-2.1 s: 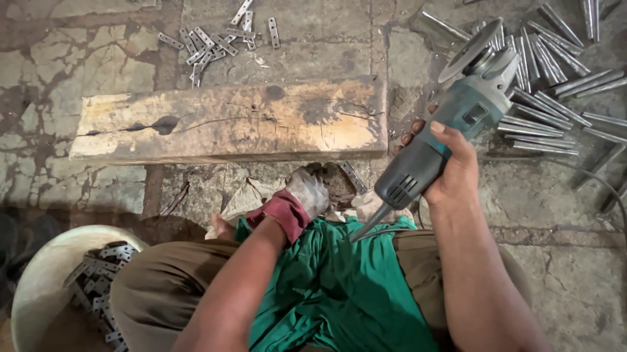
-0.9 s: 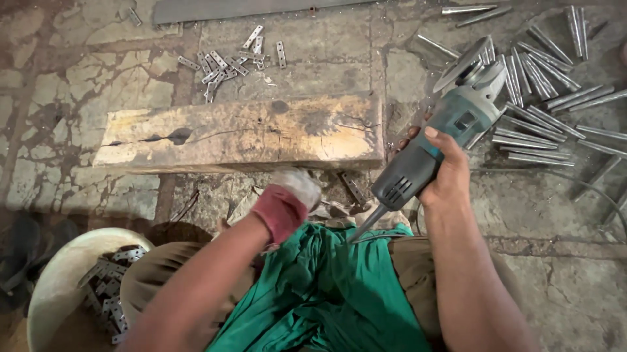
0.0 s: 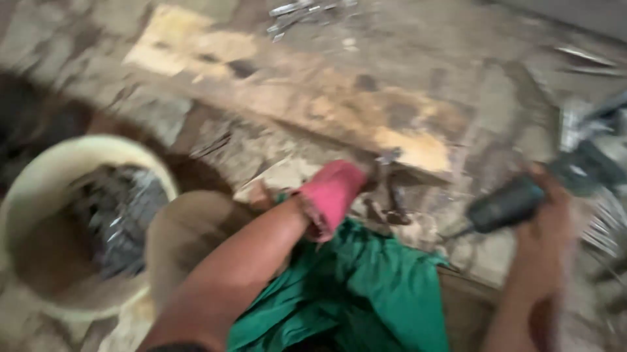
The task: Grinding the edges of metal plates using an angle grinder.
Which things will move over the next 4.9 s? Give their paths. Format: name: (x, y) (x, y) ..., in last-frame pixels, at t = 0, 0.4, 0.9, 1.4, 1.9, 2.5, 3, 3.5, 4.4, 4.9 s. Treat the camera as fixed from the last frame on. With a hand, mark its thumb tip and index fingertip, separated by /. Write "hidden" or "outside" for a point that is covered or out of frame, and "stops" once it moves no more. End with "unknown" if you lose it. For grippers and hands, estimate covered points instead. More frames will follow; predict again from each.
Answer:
angle grinder with blue disc: (554, 181) (509, 155) (474, 163) (448, 169) (432, 168) (426, 166) (422, 164) (431, 157) (430, 173) (428, 173)
bent metal plate with holes: (386, 158) (385, 156) (381, 161) (383, 166) (384, 168) (385, 167) (377, 159) (388, 167) (383, 173) (375, 164)
left hand: (350, 169)/(343, 181) (326, 157)/(324, 169) (364, 166)/(361, 178) (374, 169)/(370, 172) (374, 166)/(371, 166) (371, 169)/(372, 167) (359, 182)/(359, 182) (358, 187)/(358, 189) (348, 193)/(351, 192) (343, 182)/(349, 178)
right hand: (536, 178)/(543, 166) (487, 173)/(498, 164) (447, 184)/(482, 167) (435, 194)/(466, 171) (422, 191)/(450, 168) (417, 189)/(444, 167) (414, 187)/(442, 162) (424, 183)/(450, 157) (424, 198)/(447, 172) (421, 194)/(444, 174)

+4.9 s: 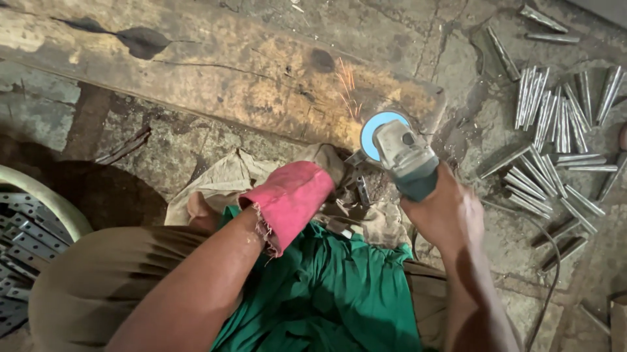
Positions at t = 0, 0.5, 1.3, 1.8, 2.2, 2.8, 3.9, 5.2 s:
angle grinder with blue disc: (412, 169) (409, 172) (410, 180) (411, 185) (407, 176) (399, 177) (398, 162) (403, 162)
left hand: (317, 183)/(322, 175) (313, 185)/(320, 173) (314, 190)/(316, 192) (310, 193)/(312, 195) (309, 193)/(312, 196) (306, 193)/(312, 191) (322, 186)/(313, 190) (333, 183)/(326, 185)
right hand: (405, 196)/(429, 170) (403, 200)/(426, 167) (411, 211)/(432, 176) (406, 212)/(428, 177) (399, 205)/(427, 174) (392, 206)/(422, 175) (394, 194)/(421, 164) (399, 195)/(426, 168)

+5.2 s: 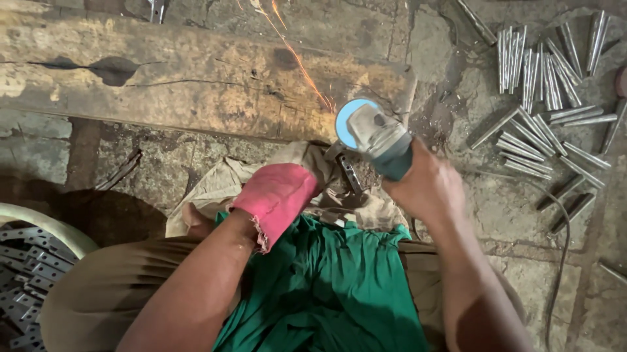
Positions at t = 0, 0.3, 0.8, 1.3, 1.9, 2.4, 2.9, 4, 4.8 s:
angle grinder with blue disc: (386, 147) (384, 136) (380, 143) (373, 136) (409, 137) (380, 152) (376, 151) (406, 128) (386, 147)
left hand: (313, 180)/(310, 182) (307, 180)/(303, 190) (300, 184)/(296, 193) (296, 182)/(297, 185) (313, 153)/(308, 157) (327, 155)/(316, 166) (324, 152)/(314, 160) (291, 187)/(301, 185) (299, 191)/(297, 184)
right hand: (387, 181)/(411, 148) (384, 170)/(408, 139) (380, 177)/(406, 150) (373, 165)/(402, 136) (402, 171)/(429, 144) (384, 181)/(404, 152) (378, 178)/(400, 148) (401, 162)/(428, 134) (387, 179)/(410, 151)

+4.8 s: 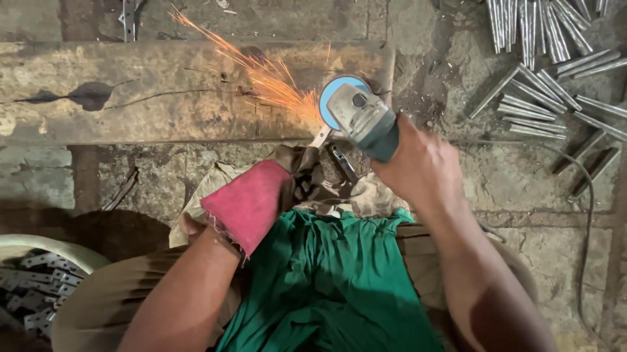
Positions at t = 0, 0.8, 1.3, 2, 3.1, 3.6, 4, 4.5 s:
angle grinder with blue disc: (371, 128) (362, 144) (358, 143) (399, 117) (366, 127) (371, 128) (379, 110) (386, 120)
left hand: (284, 185)/(283, 178) (277, 189)/(282, 177) (279, 191)/(283, 176) (300, 159)/(296, 164) (306, 159)/(296, 155) (297, 164)/(297, 154) (302, 164)/(296, 160) (296, 153)/(288, 154)
right hand: (376, 162)/(398, 130) (372, 177)/(395, 136) (364, 169)/(385, 131) (393, 152)/(424, 123) (374, 161)/(396, 127) (385, 162)/(398, 129) (381, 146)/(404, 112) (391, 159)/(414, 120)

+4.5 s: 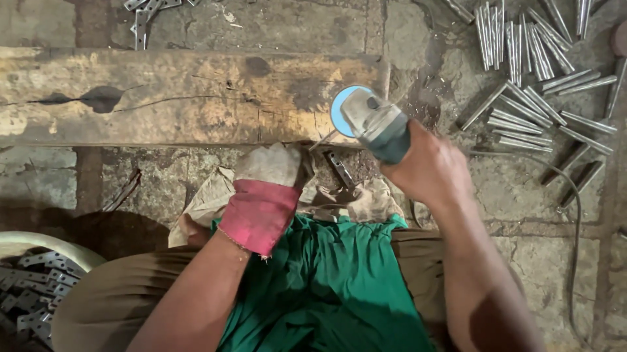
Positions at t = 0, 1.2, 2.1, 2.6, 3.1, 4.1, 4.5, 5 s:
angle grinder with blue disc: (382, 132) (385, 124) (385, 133) (358, 147) (356, 143) (360, 136) (383, 129) (364, 145)
left hand: (296, 163)/(289, 164) (279, 167)/(292, 155) (282, 164)/(282, 161) (297, 163)/(290, 168) (302, 164)/(295, 170) (299, 166)/(293, 170) (303, 160)/(295, 168) (305, 161)/(295, 172)
right hand: (387, 169)/(409, 133) (387, 159)/(411, 130) (383, 167)/(407, 139) (370, 176)/(385, 140) (364, 177)/(387, 142) (368, 169)/(391, 136) (389, 164)/(408, 137) (377, 176)/(392, 141)

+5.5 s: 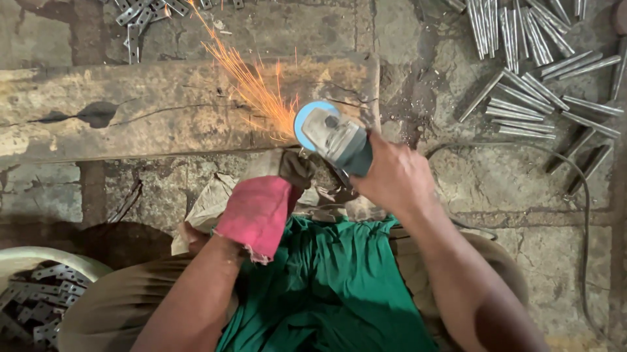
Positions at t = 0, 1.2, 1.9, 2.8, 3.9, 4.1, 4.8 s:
angle grinder with blue disc: (347, 148) (349, 119) (349, 142) (352, 139) (341, 150) (355, 141) (371, 122)
bent metal plate with holes: (303, 154) (308, 142) (305, 152) (307, 154) (306, 161) (313, 156) (311, 149)
left hand: (288, 194)/(290, 194) (282, 185)/(287, 187) (288, 185)/(297, 165) (277, 189)/(286, 185) (278, 198)/(287, 192) (279, 200)/(289, 194) (275, 197)/(283, 194)
right hand: (354, 177)/(373, 146) (358, 154)/(374, 121) (358, 172)/(378, 138) (362, 172)/(379, 137) (353, 181)/(369, 146) (362, 172)/(379, 139) (372, 158)/(395, 125)

